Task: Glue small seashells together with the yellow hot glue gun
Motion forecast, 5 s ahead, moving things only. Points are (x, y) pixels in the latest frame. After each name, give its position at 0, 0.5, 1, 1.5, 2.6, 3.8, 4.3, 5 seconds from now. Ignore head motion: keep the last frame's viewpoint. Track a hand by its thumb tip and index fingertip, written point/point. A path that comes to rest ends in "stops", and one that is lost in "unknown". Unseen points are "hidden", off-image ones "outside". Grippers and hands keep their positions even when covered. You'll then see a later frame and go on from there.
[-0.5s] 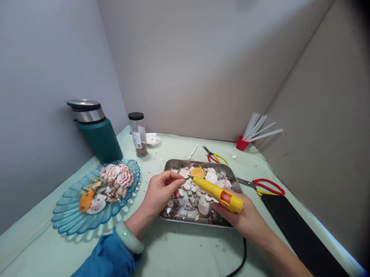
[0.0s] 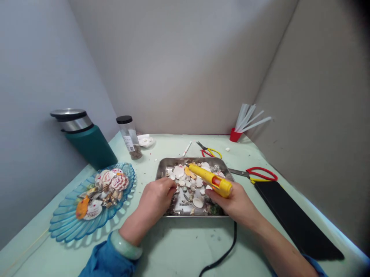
yellow hot glue gun: (210, 179) (216, 180) (216, 182) (200, 186) (185, 190) stops
small white seashell piece: (177, 186) (177, 184) (177, 181) (169, 174) (171, 175) (174, 179) stops
small white seashell: hidden hidden hidden hidden (182, 177) (176, 181) stops
left hand: (172, 187)/(176, 190) (176, 189)/(176, 193) (175, 180)/(175, 180) (168, 174)/(168, 175) (171, 176)/(171, 177) (174, 180)/(176, 180) stops
right hand: (206, 190)/(212, 193) (208, 190)/(208, 190) (209, 187)/(208, 184) (199, 190)/(201, 184) (184, 180)/(180, 174) (184, 183)/(171, 179) (184, 183)/(179, 181) (184, 183)/(176, 179)

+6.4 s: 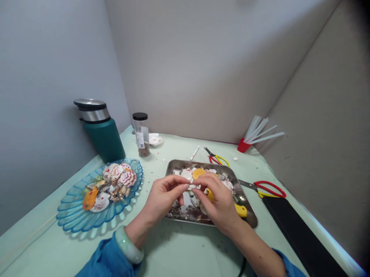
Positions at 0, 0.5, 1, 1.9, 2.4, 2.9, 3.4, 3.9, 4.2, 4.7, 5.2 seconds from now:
right hand: (197, 188)/(193, 185) (196, 190)/(194, 190) (195, 190)/(194, 190) (197, 191)/(192, 188) (199, 190)/(191, 186) (199, 188)/(193, 186) (201, 188)/(195, 187) (278, 213)/(293, 203) (280, 224)/(299, 214) (279, 223)/(297, 213) (191, 187)/(190, 184)

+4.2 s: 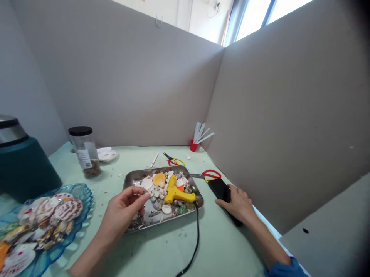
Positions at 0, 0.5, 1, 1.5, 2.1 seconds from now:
right hand: (219, 199)/(228, 187) (218, 198)/(226, 187) (148, 193)/(146, 191) (151, 196)/(149, 195) (151, 196)/(150, 195)

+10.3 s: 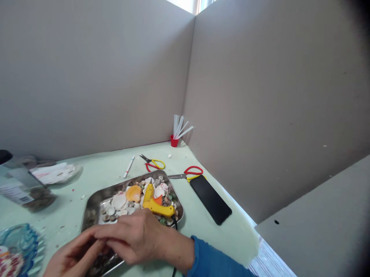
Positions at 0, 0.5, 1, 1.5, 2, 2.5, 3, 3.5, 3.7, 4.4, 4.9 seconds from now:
yellow hot glue gun: (153, 203) (153, 203) (153, 203) (153, 203) (153, 203) (153, 203) (153, 203) (153, 203) (149, 205) (157, 189) (154, 190)
small white seashell piece: hidden (108, 237) (107, 236) (109, 236) (107, 237) (110, 234) (101, 221) (88, 221) (83, 220) (100, 221) (106, 227)
small white seashell: hidden (111, 235) (108, 237) (111, 236) (110, 237) (113, 232) (113, 223) hidden hidden hidden hidden
right hand: (107, 242)/(95, 233) (109, 245)/(101, 228) (110, 244)/(100, 232) (110, 244)/(100, 232) (110, 245)/(101, 231) (109, 243)/(106, 230) (116, 230)/(110, 219) (138, 210)/(134, 206) (150, 212)/(148, 205) (147, 202)/(152, 189) (147, 202)/(150, 190)

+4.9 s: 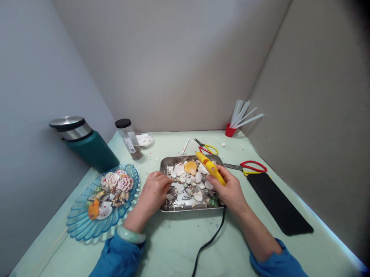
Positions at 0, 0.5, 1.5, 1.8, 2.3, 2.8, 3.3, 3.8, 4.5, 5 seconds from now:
left hand: (170, 183)/(174, 185) (172, 181)/(175, 184) (170, 178)/(174, 178) (169, 185)/(173, 189) (170, 191)/(173, 194) (170, 189)/(173, 192) (171, 184)/(173, 185) (168, 181)/(172, 180) (167, 178)/(170, 173) (169, 178)/(167, 178)
right hand: (207, 175)/(208, 167) (211, 175)/(210, 170) (199, 184)/(196, 176) stops

